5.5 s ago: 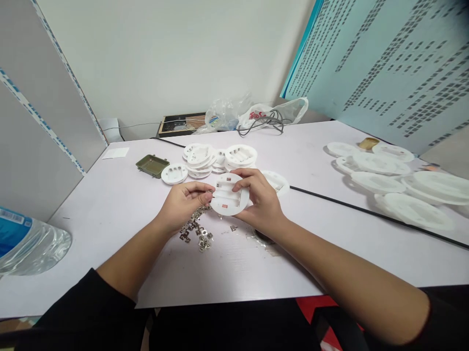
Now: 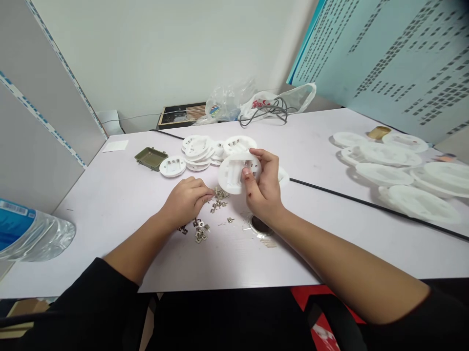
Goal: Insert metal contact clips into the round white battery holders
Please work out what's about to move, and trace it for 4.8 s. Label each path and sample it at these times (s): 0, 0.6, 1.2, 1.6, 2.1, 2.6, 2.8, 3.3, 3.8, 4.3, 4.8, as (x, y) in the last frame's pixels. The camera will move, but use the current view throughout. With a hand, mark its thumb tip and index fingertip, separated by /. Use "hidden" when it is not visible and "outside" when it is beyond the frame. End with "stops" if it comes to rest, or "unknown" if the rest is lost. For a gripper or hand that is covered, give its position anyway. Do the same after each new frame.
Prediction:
round white battery holder: (239, 174) (237, 173) (237, 175) (228, 184) (232, 181) (242, 175) (242, 174) (239, 179) (229, 187) (223, 189) (219, 188)
left hand: (210, 195)/(216, 198) (215, 196)/(216, 197) (211, 191)/(213, 191) (206, 182)/(202, 181) (207, 186)/(209, 181) (212, 193)/(218, 194) (211, 190)/(214, 189) (211, 188)/(213, 193) (203, 182)/(207, 186) (204, 176)/(199, 177) (206, 180)/(202, 178)
right hand: (246, 170)/(250, 152) (243, 171)/(248, 152) (241, 172)/(246, 154) (233, 177)/(233, 163) (236, 174)/(236, 162) (248, 167)/(250, 154) (247, 167)/(249, 155) (243, 168)/(241, 164) (233, 173)/(225, 169) (223, 186)/(224, 174) (221, 187)/(219, 180)

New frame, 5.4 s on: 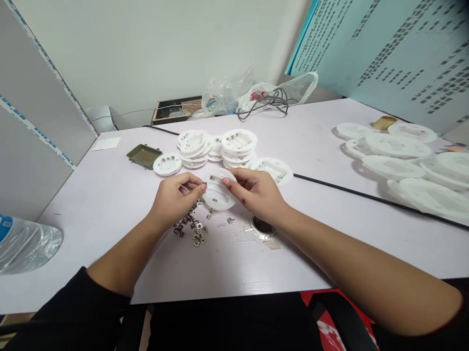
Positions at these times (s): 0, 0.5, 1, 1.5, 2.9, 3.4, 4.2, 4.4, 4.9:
round white battery holder: (218, 189) (221, 192) (221, 186) (223, 193) (230, 187) (220, 176) (221, 178) (222, 179) (229, 177)
left hand: (207, 186)/(204, 188) (211, 190)/(202, 187) (213, 194)/(204, 180) (219, 198)/(213, 180) (211, 196)/(218, 200) (219, 207)/(209, 193) (211, 194)/(205, 191) (210, 191)/(208, 189) (207, 188)/(207, 172)
right hand: (222, 180)/(214, 178) (223, 180)/(220, 192) (223, 169)/(215, 174) (212, 222)/(215, 156) (220, 213)/(220, 164) (213, 189)/(219, 183) (211, 190)/(220, 184) (222, 185)/(223, 182) (221, 192)/(231, 161)

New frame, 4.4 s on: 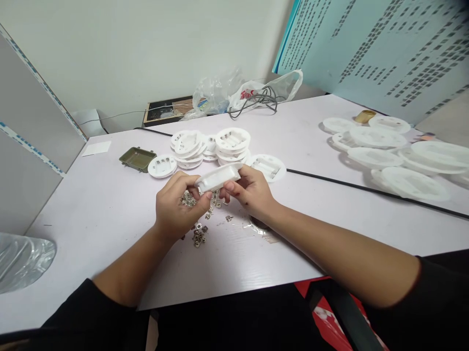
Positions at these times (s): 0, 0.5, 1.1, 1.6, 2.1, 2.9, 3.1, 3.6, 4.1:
round white battery holder: (218, 178) (226, 176) (220, 175) (229, 176) (212, 170) (220, 172) (223, 178) (222, 187) (220, 190)
small metal contact clip: hidden hidden hidden hidden (185, 172) (208, 188) (207, 187) (210, 192) (213, 195)
left hand: (207, 191)/(206, 189) (204, 188)/(204, 173) (209, 210)/(209, 212) (197, 197)/(199, 203) (188, 170)/(178, 172) (208, 192)/(203, 187) (208, 190)/(203, 186) (212, 195)/(205, 190) (214, 195)/(205, 195)
right hand: (219, 184)/(220, 181) (218, 192)/(226, 160) (230, 165)/(223, 163) (224, 162)/(220, 160) (220, 169)/(238, 175) (217, 183)/(219, 157) (213, 196)/(222, 160) (208, 215)/(215, 163) (207, 222)/(216, 171)

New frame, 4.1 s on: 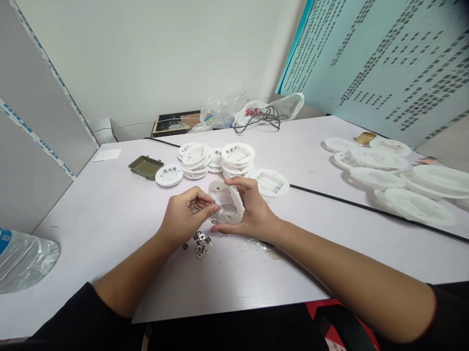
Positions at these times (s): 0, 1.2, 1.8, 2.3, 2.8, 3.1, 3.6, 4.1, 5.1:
round white battery holder: (226, 202) (230, 201) (227, 196) (223, 199) (220, 192) (223, 193) (226, 179) (226, 180) (212, 199)
left hand: (220, 206)/(211, 206) (215, 209)/(224, 206) (216, 210)/(217, 207) (223, 219)/(208, 213) (211, 202)/(209, 204) (213, 203)/(213, 191) (215, 224)/(215, 219) (206, 209)/(207, 214) (199, 189)/(198, 189)
right hand: (212, 232)/(223, 182) (214, 237)/(231, 174) (220, 228)/(221, 175) (216, 209)/(231, 202) (225, 199)/(221, 194) (229, 190)/(223, 184) (230, 193)/(232, 171) (230, 196)/(230, 173) (223, 210)/(211, 194)

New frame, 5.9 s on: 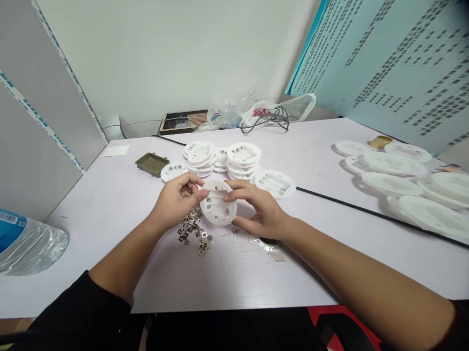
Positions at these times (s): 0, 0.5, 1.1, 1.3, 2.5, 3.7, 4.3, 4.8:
round white battery holder: (218, 203) (220, 199) (221, 205) (219, 209) (225, 201) (222, 186) (221, 185) (224, 181)
left hand: (212, 193)/(203, 188) (208, 195)/(205, 190) (209, 201)/(195, 196) (212, 203)/(195, 197) (203, 195)/(220, 196) (223, 200)/(218, 203) (229, 206)/(217, 203) (222, 202)/(216, 199)
right hand: (228, 215)/(222, 203) (228, 213)/(227, 192) (228, 217)/(225, 195) (228, 219)/(222, 198) (232, 213)/(230, 192) (223, 197)/(236, 187) (223, 195)/(236, 190) (226, 191)/(236, 188)

